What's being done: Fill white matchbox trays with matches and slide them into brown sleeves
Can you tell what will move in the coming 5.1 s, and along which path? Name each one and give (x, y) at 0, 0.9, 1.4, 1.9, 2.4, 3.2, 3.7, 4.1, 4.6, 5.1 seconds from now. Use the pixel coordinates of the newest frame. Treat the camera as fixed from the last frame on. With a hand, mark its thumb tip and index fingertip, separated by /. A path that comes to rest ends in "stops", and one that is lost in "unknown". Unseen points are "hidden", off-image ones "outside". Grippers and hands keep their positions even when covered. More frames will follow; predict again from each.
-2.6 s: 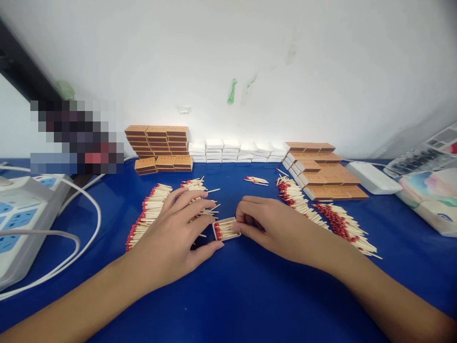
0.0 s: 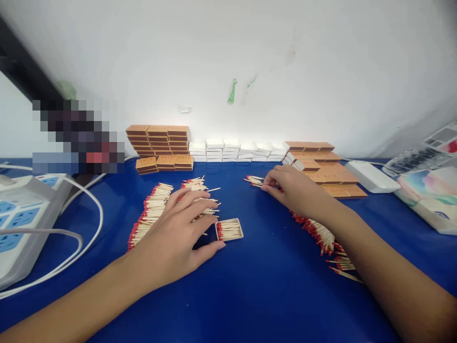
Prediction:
small bunch of red-tipped matches: (258, 185) (257, 189) (239, 205) (229, 222) hidden hidden hidden hidden hidden hidden
small bunch of red-tipped matches: hidden hidden hidden hidden hidden (250, 182) (251, 182) (250, 187) (229, 217) hidden
right hand: (266, 186)/(268, 191) (265, 188)/(268, 194) (248, 201)/(250, 207) (237, 213)/(237, 218) (249, 190)/(251, 195) (253, 181)/(253, 185) (253, 180)/(253, 187) (252, 185)/(253, 189) (235, 209)/(237, 216) (229, 225)/(234, 231)

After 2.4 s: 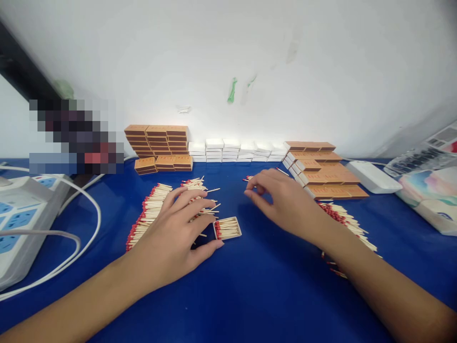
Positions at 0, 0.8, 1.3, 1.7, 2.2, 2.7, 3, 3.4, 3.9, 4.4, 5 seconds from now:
small bunch of red-tipped matches: hidden (250, 182) (250, 182) (250, 187) (228, 219) hidden hidden hidden hidden hidden hidden
right hand: (249, 191)/(250, 196) (252, 181)/(252, 185) (252, 180)/(253, 187) (252, 185)/(252, 189) (234, 210)/(236, 217) (228, 226)/(233, 232) (230, 226)/(236, 233) (230, 226)/(239, 233) (229, 227)/(239, 232) (232, 220)/(241, 226) (268, 159)/(278, 169)

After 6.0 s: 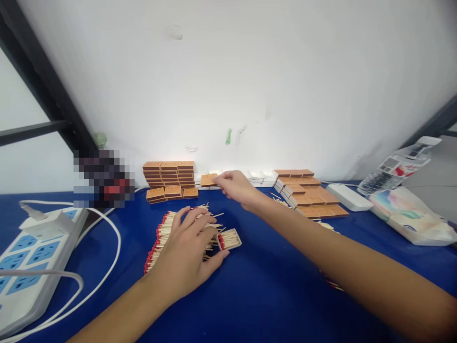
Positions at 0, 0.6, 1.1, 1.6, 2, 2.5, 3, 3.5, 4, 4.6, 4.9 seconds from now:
white matchbox tray: (229, 240) (219, 218) (224, 222) (225, 221) (224, 220) (225, 225) (226, 229) (225, 223) (225, 245) hidden hidden
brown matchbox sleeve: (209, 180) (243, 214) (244, 214) (246, 213) (246, 211) (247, 215) (247, 216) (246, 214) (237, 230) (237, 249) (235, 246)
left hand: (224, 246)/(220, 238) (216, 228)/(209, 221) (217, 231)/(216, 220) (223, 233)/(216, 216) (223, 234)/(214, 218) (223, 234)/(220, 218) (220, 236)/(223, 222) (222, 232)/(223, 216) (236, 258)/(227, 220) (240, 289)/(234, 232) (240, 286)/(231, 232)
right hand: (212, 181)/(219, 187) (246, 209)/(254, 221) (249, 208)/(254, 221) (250, 206)/(252, 219) (251, 207)/(252, 221) (252, 209)/(251, 223) (252, 209)/(250, 223) (252, 210)/(249, 222) (246, 226)/(223, 219) (234, 258)/(216, 251) (235, 243)/(224, 255)

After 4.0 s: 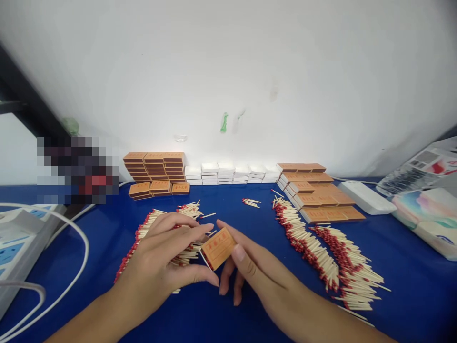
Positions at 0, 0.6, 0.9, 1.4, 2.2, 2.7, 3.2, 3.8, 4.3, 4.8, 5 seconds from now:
brown matchbox sleeve: (219, 248) (215, 276) (214, 271) (335, 166) (323, 179) stops
white matchbox tray: (271, 168) (271, 168) (271, 168) (271, 168) (271, 168) (271, 168) (271, 168) (271, 168) (271, 168) (272, 165) (262, 177)
left hand: (219, 277)/(212, 227) (223, 314)/(220, 243) (223, 312)/(217, 243) (220, 281)/(217, 233) (216, 275)/(214, 243) (216, 277)/(213, 244) (216, 275)/(212, 244) (214, 272)/(212, 242) (202, 245)/(209, 245) (203, 247)/(206, 241) (202, 244)/(204, 240)
right hand: (233, 240)/(212, 223) (211, 286)/(196, 267) (216, 263)/(206, 271) (351, 162)/(341, 182) (319, 184)/(326, 193) (318, 184)/(325, 191) (306, 181)/(330, 178) (289, 187)/(322, 178) (282, 179)/(278, 182) (277, 166)/(275, 171) (268, 182)/(266, 189)

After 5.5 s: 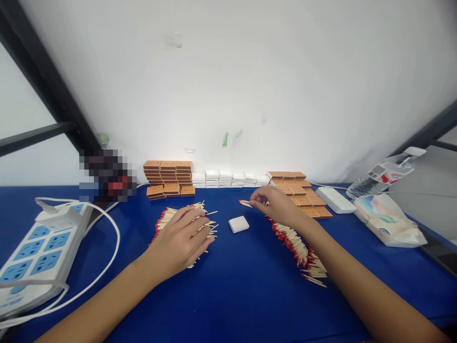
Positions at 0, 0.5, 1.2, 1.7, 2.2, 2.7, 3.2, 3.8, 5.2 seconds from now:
white matchbox tray: (239, 224) (239, 224) (239, 224) (239, 224) (239, 224) (237, 226) (231, 240) (231, 240) (232, 244)
small bunch of red-tipped matches: hidden (245, 204) (245, 203) (241, 216) (242, 225) (238, 230) (230, 245) (234, 244) (232, 250)
small bunch of red-tipped matches: hidden hidden hidden hidden (246, 201) (246, 201) (246, 202) (244, 205) (230, 242)
left hand: (211, 236)/(213, 232) (215, 240)/(216, 235) (214, 239)/(217, 234) (214, 237)/(216, 232) (214, 236)/(216, 230) (214, 238)/(219, 231) (221, 248)/(222, 234) (225, 246)/(223, 237) (223, 250)/(226, 240)
right hand: (250, 201)/(252, 205) (248, 204)/(249, 207) (247, 204)/(248, 207) (246, 213)/(247, 219) (247, 219)/(248, 226) (242, 232)/(237, 224) (250, 202)/(252, 205) (247, 203)/(249, 208) (252, 203)/(254, 205)

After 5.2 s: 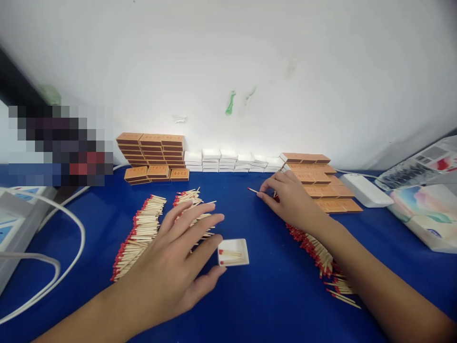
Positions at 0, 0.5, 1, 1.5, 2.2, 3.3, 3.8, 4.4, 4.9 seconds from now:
white matchbox tray: (233, 252) (244, 311) (242, 319) (244, 317) (232, 272) (210, 228) (214, 233) (215, 236) (215, 239)
small bunch of red-tipped matches: (231, 261) (241, 323) (238, 330) (240, 328) (230, 280) (211, 235) (215, 239) (216, 243) (217, 246)
small bunch of red-tipped matches: (230, 252) (239, 312) (237, 323) (237, 325) (227, 278) (209, 234) (213, 238) (214, 241) (215, 244)
red-tipped match: (254, 191) (218, 229) (218, 227) (218, 227) (223, 229) (232, 242) (241, 214) (241, 214) (221, 233)
red-tipped match: (210, 202) (210, 202) (205, 204) (216, 238) (222, 232) (235, 213) (241, 210) (240, 214) (220, 234)
left hand: (219, 260)/(223, 246) (235, 311)/(236, 297) (230, 320)/(232, 305) (230, 325)/(235, 304) (218, 276)/(224, 261) (197, 233)/(199, 222) (202, 238)/(204, 226) (203, 240)/(204, 232) (203, 242)/(200, 243)
right hand: (259, 193)/(261, 195) (226, 222)/(229, 228) (214, 202)/(216, 204) (228, 230)/(231, 238) (230, 224)/(233, 231) (239, 229)/(234, 233) (244, 210)/(248, 217) (243, 213)/(246, 220) (229, 227)/(230, 233)

